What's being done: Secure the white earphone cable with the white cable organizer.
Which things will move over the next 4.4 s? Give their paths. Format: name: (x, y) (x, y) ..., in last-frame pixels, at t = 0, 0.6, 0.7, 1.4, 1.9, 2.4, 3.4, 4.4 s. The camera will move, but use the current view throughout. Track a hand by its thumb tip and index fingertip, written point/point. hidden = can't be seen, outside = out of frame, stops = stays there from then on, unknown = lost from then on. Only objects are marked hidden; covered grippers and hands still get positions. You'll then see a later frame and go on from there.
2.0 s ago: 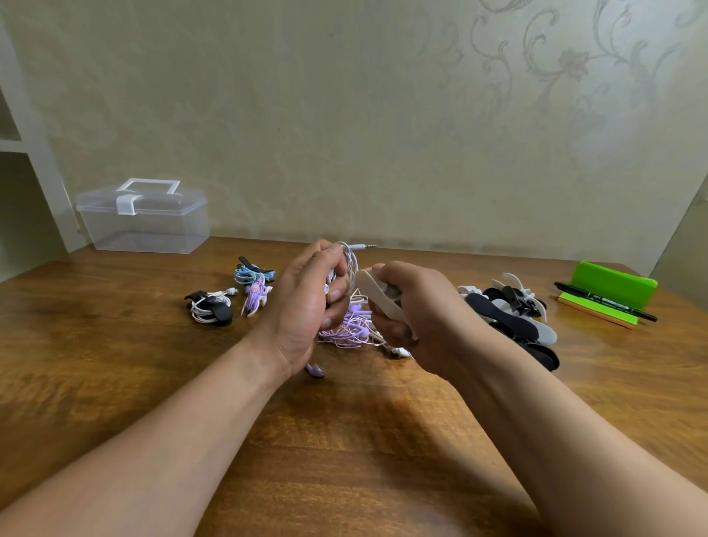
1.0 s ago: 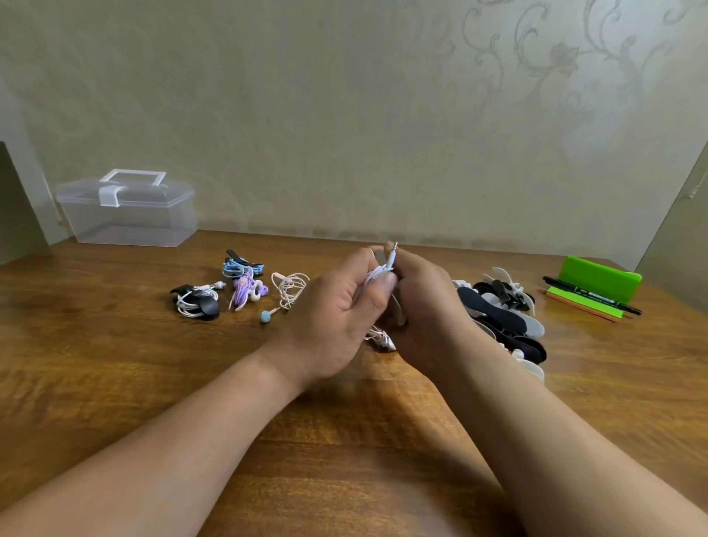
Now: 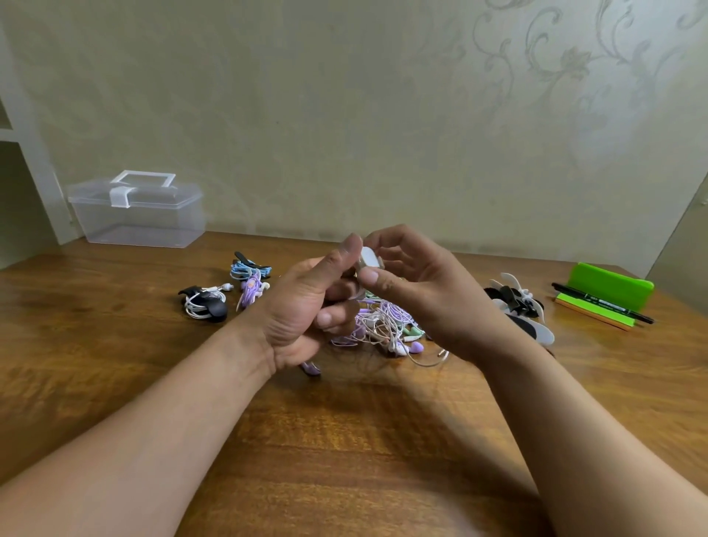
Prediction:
white coiled earphones: (352, 277) (346, 289) (353, 292) (371, 289) (347, 267) (360, 289) (360, 275) (351, 259)
white cable organizer: (368, 262) (378, 263) (380, 266) (390, 278) (366, 263) (364, 276) (362, 279) (352, 266)
left hand: (355, 239)/(381, 261) (362, 252)/(382, 273) (361, 257)/(391, 273) (372, 276)/(379, 289) (345, 258)/(355, 266) (351, 280)/(362, 277) (359, 263)/(362, 264) (346, 255)/(337, 258)
right hand: (361, 274)/(366, 256) (372, 264)/(389, 270) (372, 265)/(393, 273) (372, 280)/(390, 278) (378, 284)/(368, 263) (360, 293)/(378, 288) (397, 273)/(381, 271) (355, 284)/(347, 290)

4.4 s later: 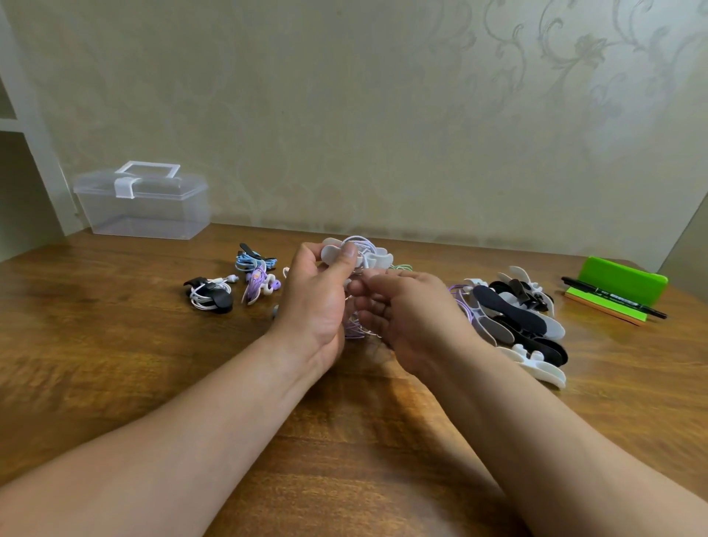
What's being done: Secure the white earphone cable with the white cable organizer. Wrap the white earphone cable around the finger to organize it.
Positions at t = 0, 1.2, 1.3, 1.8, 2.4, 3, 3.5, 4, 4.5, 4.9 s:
white coiled earphones: (360, 249) (357, 260) (357, 261) (366, 277) (246, 265) (243, 270) (240, 275) stops
white cable organizer: (360, 257) (369, 245) (370, 246) (374, 243) (264, 256) hidden hidden (248, 268) stops
pinkish-white earphones with blue earbuds: (285, 272) (285, 272) (285, 272) (285, 272) (285, 272) (285, 272) (326, 261) (369, 228) (349, 270) (364, 293)
left hand: (353, 245)/(345, 248) (356, 251)/(378, 255) (356, 245)/(380, 250) (363, 241)/(381, 257) (257, 243)/(254, 247) (289, 254)/(299, 234) (307, 244)/(317, 248) (357, 232)/(381, 234) (351, 257)/(386, 257) (360, 267)/(390, 269)
right hand: (363, 275)/(354, 281) (382, 256)/(376, 275) (381, 254)/(379, 276) (372, 249)/(385, 282) (362, 258)/(369, 284) (394, 249)/(394, 278) (390, 245)/(391, 276) (411, 239)/(381, 257) (437, 216)/(423, 235) (378, 282)/(385, 292)

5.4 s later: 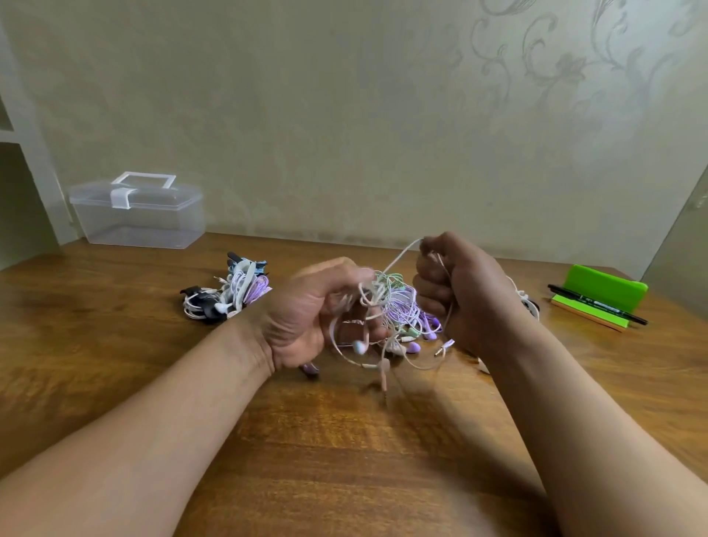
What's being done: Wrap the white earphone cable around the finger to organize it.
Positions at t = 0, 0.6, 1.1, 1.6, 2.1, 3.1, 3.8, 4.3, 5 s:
pinkish-white earphones with blue earbuds: (367, 304) (361, 301) (334, 277) (367, 310) (366, 339) (367, 338) (363, 261) (362, 308) (363, 312)
left hand: (380, 282)/(377, 289) (370, 274)/(371, 275) (323, 251)/(337, 262) (389, 337)/(368, 338) (358, 241)/(409, 335) (362, 266)/(368, 290) (303, 231)/(297, 246) (398, 264)/(360, 257) (370, 302)/(373, 302)
right hand: (425, 245)/(436, 254) (429, 246)/(428, 252) (405, 271)/(396, 281) (443, 232)/(431, 256) (395, 249)/(396, 269) (371, 284)/(373, 304) (438, 231)/(461, 243) (417, 221)/(440, 243) (457, 225)/(463, 228)

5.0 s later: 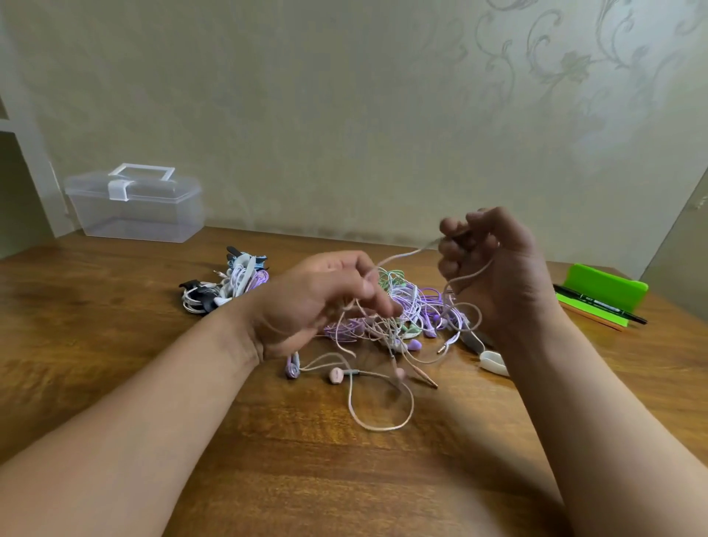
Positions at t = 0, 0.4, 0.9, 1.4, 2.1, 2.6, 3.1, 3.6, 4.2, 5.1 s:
pinkish-white earphones with blue earbuds: (371, 304) (365, 315) (372, 307) (393, 280) (400, 323) (373, 331) (379, 273) (375, 311) (394, 267) (368, 275)
left hand: (373, 296)/(376, 297) (382, 278)/(379, 290) (393, 272)/(360, 247) (366, 259)/(365, 285) (396, 295)/(398, 302) (362, 250)/(374, 265) (368, 253)/(356, 285) (370, 261)/(370, 290) (346, 277)/(361, 274) (356, 242)/(365, 244)
right hand: (461, 220)/(467, 223) (391, 249)/(379, 263) (419, 231)/(430, 239) (490, 200)/(499, 213) (460, 193)/(467, 212) (423, 272)/(423, 281) (471, 201)/(479, 223) (433, 242)/(433, 236) (451, 204)/(466, 222) (404, 230)/(406, 257)

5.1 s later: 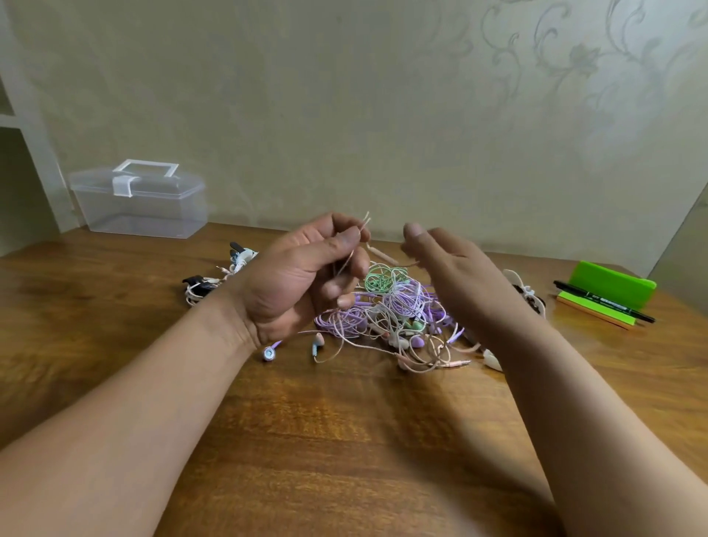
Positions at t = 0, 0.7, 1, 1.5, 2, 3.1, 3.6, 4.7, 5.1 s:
pinkish-white earphones with blue earbuds: (371, 271) (392, 323) (401, 274) (403, 316) (397, 341) (401, 343) (413, 349) (406, 339) (397, 324)
left hand: (358, 237)/(367, 239) (375, 252)/(377, 277) (366, 246)/(373, 277) (370, 244)/(361, 263) (382, 265)/(367, 283) (378, 285)/(374, 305) (369, 275)/(369, 299) (392, 307)/(412, 298) (372, 261)/(389, 234)
right hand: (408, 226)/(409, 253) (385, 251)/(390, 266) (438, 211)/(456, 225) (401, 270)/(390, 288) (376, 338)/(381, 346) (389, 272)/(378, 304) (434, 242)/(437, 254) (413, 241)/(401, 260) (387, 266)/(371, 271)

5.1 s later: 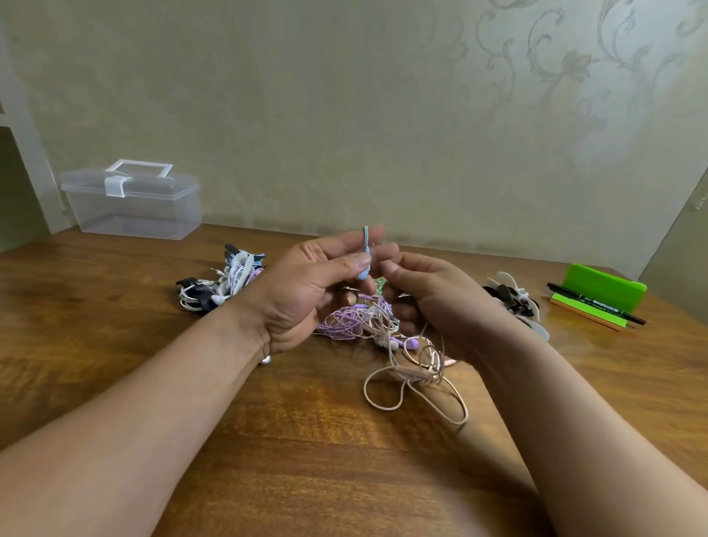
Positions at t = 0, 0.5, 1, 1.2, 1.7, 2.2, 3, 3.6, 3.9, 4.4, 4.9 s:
pinkish-white earphones with blue earbuds: (393, 327) (368, 275) (351, 261) (370, 280) (382, 310) (371, 269) (378, 286) (375, 270) (353, 245) (351, 240) (381, 295)
left hand: (367, 264)/(385, 237) (363, 260)/(365, 218) (347, 265)/(352, 219) (360, 288)/(376, 244) (373, 317)/(406, 289) (367, 268)/(394, 229) (360, 301)/(382, 270) (371, 285)/(407, 254) (357, 255)/(371, 221) (351, 257)/(354, 214) (374, 307)/(401, 283)
right hand: (383, 269)/(367, 274) (364, 282)/(359, 304) (361, 282)/(371, 308) (375, 266)/(387, 282) (395, 260)/(396, 274) (383, 250)/(371, 270) (398, 252)/(397, 252) (390, 248)/(371, 264) (362, 275)/(357, 294) (356, 277)/(373, 300) (388, 262)/(389, 254)

